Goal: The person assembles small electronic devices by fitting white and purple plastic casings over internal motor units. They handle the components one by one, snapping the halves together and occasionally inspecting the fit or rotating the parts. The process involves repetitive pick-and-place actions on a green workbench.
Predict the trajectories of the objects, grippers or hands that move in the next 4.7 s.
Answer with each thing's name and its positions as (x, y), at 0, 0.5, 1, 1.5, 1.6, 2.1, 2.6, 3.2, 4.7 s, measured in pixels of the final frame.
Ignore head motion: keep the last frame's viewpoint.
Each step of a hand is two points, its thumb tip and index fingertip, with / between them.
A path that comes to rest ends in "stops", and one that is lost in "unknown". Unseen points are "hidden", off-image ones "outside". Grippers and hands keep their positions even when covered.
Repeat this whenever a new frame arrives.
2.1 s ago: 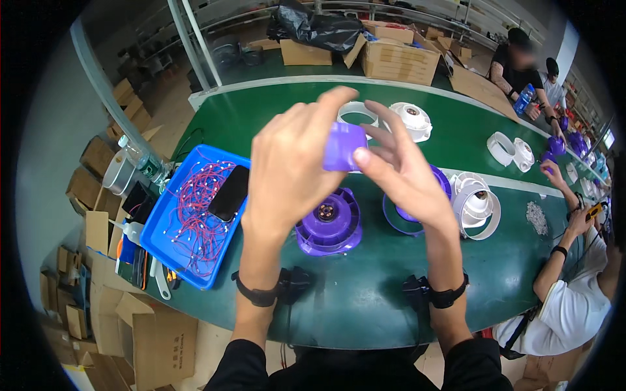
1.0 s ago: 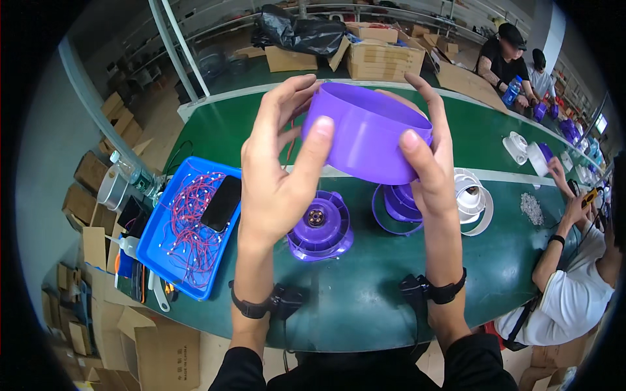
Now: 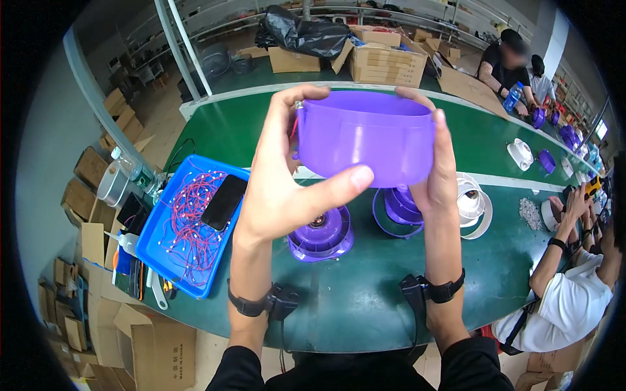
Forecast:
purple plastic ring casing: (365, 139) (344, 139) (309, 153) (338, 160) (357, 147) (342, 103) (272, 110) stops
purple motor housing: (320, 230) (320, 230) (320, 230) (320, 230) (320, 230) (320, 230) (320, 230) (309, 191) (343, 125)
purple plastic ring casing: (398, 212) (398, 212) (398, 212) (398, 212) (398, 212) (398, 212) (398, 212) (398, 212) (415, 183)
left hand: (369, 173)/(323, 92) (349, 132)/(310, 112) (306, 136)/(302, 100) (318, 139)/(318, 110) (308, 131)/(308, 107) (292, 158)/(286, 132) (242, 159)/(242, 129) (213, 162)/(215, 133) (319, 185)/(330, 151)
right hand: (435, 112)/(401, 86) (351, 172)/(379, 93) (320, 207)/(337, 118) (327, 198)/(342, 107) (336, 186)/(355, 102) (327, 144)/(329, 99) (278, 152)/(279, 116) (314, 207)/(303, 157) (428, 164)/(431, 165)

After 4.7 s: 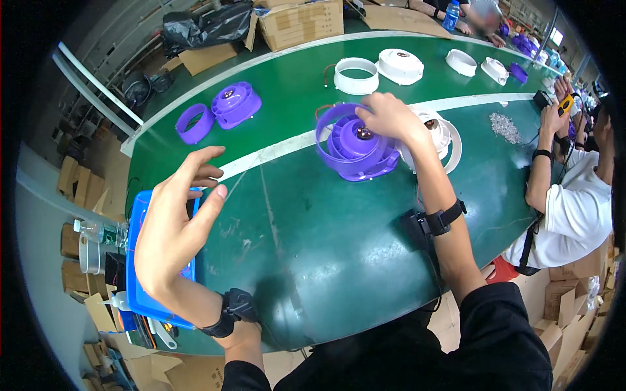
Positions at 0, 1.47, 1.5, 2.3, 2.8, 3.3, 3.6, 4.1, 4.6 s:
purple plastic ring casing: (349, 136) (305, 170) (310, 165) (353, 199) (344, 201) (344, 201) (344, 201) (353, 199) (325, 176)
purple motor housing: (363, 146) (287, 214) (285, 209) (265, 175) (262, 176) (263, 174) (262, 176) (260, 175) (257, 166)
left hand: (219, 190)/(219, 150) (282, 196)/(275, 170) (282, 194)/(274, 167) (270, 201)/(265, 173) (269, 183)/(276, 171) (268, 190)/(274, 177) (270, 187)/(275, 169) (280, 200)/(275, 174) (242, 154)/(239, 157)
right hand: (357, 111)/(362, 110) (310, 108)/(293, 109) (317, 104)/(298, 103) (342, 178)/(335, 172) (308, 207)/(315, 199) (309, 197)/(315, 190) (298, 199)/(309, 195) (318, 192)/(330, 194) (330, 90)/(329, 114)

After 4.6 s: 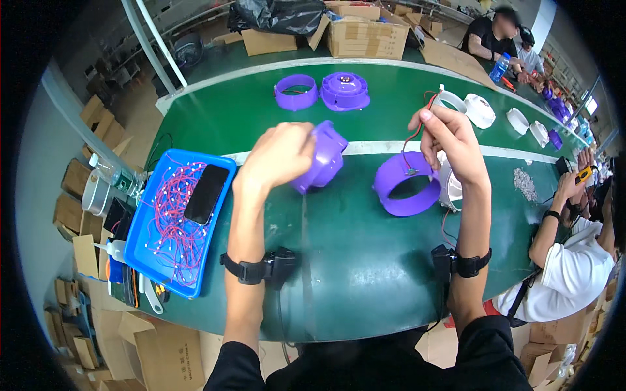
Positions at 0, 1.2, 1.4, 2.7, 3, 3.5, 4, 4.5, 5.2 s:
purple plastic ring casing: (408, 184) (400, 162) (390, 129) (380, 132) (368, 146) (388, 148) (392, 102) (409, 105) (415, 122)
purple motor housing: (317, 157) (312, 200) stops
left hand: (309, 141)/(302, 143) (391, 193)/(397, 122) (355, 152)/(372, 96) (388, 193)/(381, 83) (374, 140)/(359, 93) (392, 214)/(370, 74) (398, 142)/(313, 52) (383, 144)/(325, 60) (370, 175)/(318, 54)
right hand: (421, 111)/(409, 131) (440, 116)/(407, 117) (430, 129)/(400, 108) (368, 198)/(406, 72) (359, 215)/(394, 77) (388, 222)/(437, 64) (413, 133)/(430, 71) (414, 158)/(444, 64) (396, 189)/(444, 75)

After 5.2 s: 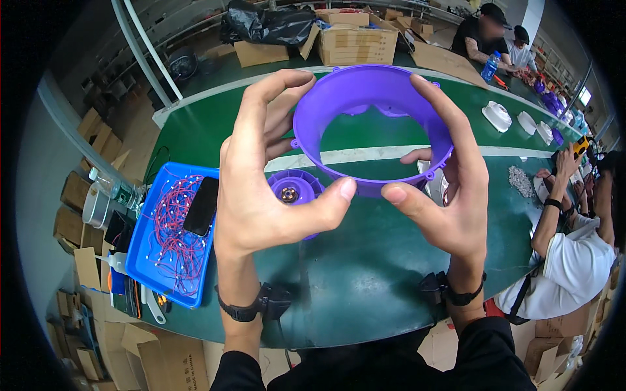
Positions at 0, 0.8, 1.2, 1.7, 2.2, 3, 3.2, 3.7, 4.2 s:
purple plastic ring casing: (373, 131) (359, 135) (361, 132) (367, 140) (353, 148) (361, 153) (360, 153) (364, 162) (329, 150)
left hand: (347, 182)/(295, 71) (330, 175)/(292, 79) (337, 172)/(299, 80) (332, 155)/(305, 101) (343, 156)/(308, 122) (339, 156)/(304, 139) (339, 156)/(304, 141) (339, 195)/(325, 130) (297, 158)/(279, 107)
right hand: (375, 194)/(418, 79) (370, 183)/(401, 87) (370, 180)/(400, 86) (389, 158)/(406, 92) (374, 164)/(390, 122) (373, 161)/(393, 133) (368, 166)/(395, 133) (387, 136)/(387, 136) (364, 134)/(361, 119)

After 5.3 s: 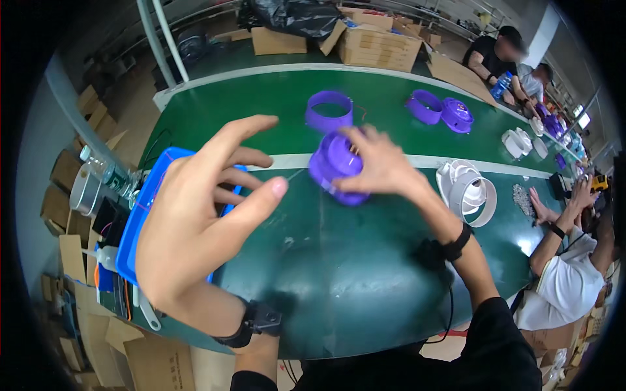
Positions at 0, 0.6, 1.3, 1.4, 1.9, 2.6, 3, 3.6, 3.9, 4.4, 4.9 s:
purple motor housing: (342, 168) (384, 113) stops
white plastic ring casing: (473, 199) (473, 199) (469, 193) (461, 188) (409, 189) (420, 176) (466, 156) (464, 165) (457, 168) (416, 188) (415, 188)
white motor housing: (462, 186) (462, 186) (464, 189) (458, 188) (379, 273) stops
left hand: (275, 188)/(269, 128) (297, 191)/(294, 131) (365, 249)/(378, 174) (380, 272)/(394, 196) (365, 248)/(368, 171) (370, 202)/(380, 144) (414, 207)/(418, 127) (504, 249)/(343, 54) (444, 276)/(338, 59) (402, 238)/(391, 94) (409, 217)/(392, 105)
right hand: (342, 188)/(342, 132) (358, 106)/(367, 82) (466, 172)/(466, 148) (460, 168)/(458, 152) (416, 163)/(402, 140) (455, 245)/(500, 75) (532, 177)/(474, 75) (402, 242)/(497, 91) (410, 252)/(494, 85) (384, 246)/(419, 128) (384, 245)/(407, 134)

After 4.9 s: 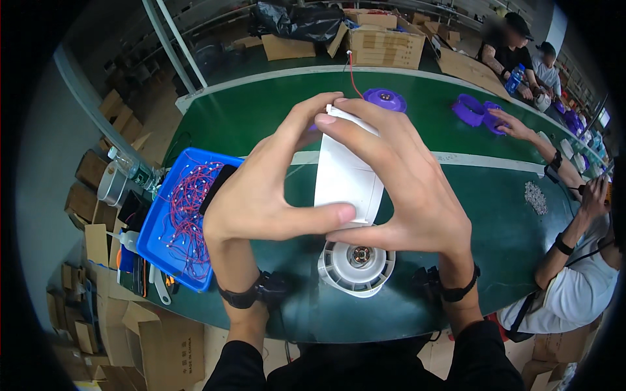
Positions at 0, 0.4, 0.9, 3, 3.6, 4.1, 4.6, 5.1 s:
white plastic ring casing: (349, 170) (349, 167) (344, 184) (336, 163) (366, 132) (354, 153) (364, 157) (383, 128)
left hand: (342, 196)/(332, 100) (350, 204)/(335, 101) (333, 185)/(335, 98) (318, 268)/(285, 49) (376, 204)/(314, 48) (340, 156)/(297, 88) (339, 152)/(322, 94) (334, 146)/(320, 125)
right hand: (339, 228)/(319, 123) (341, 225)/(324, 125) (342, 251)/(318, 175) (382, 250)/(401, 94) (383, 170)/(391, 68) (386, 189)/(387, 72) (395, 153)/(372, 86) (396, 143)/(399, 68)

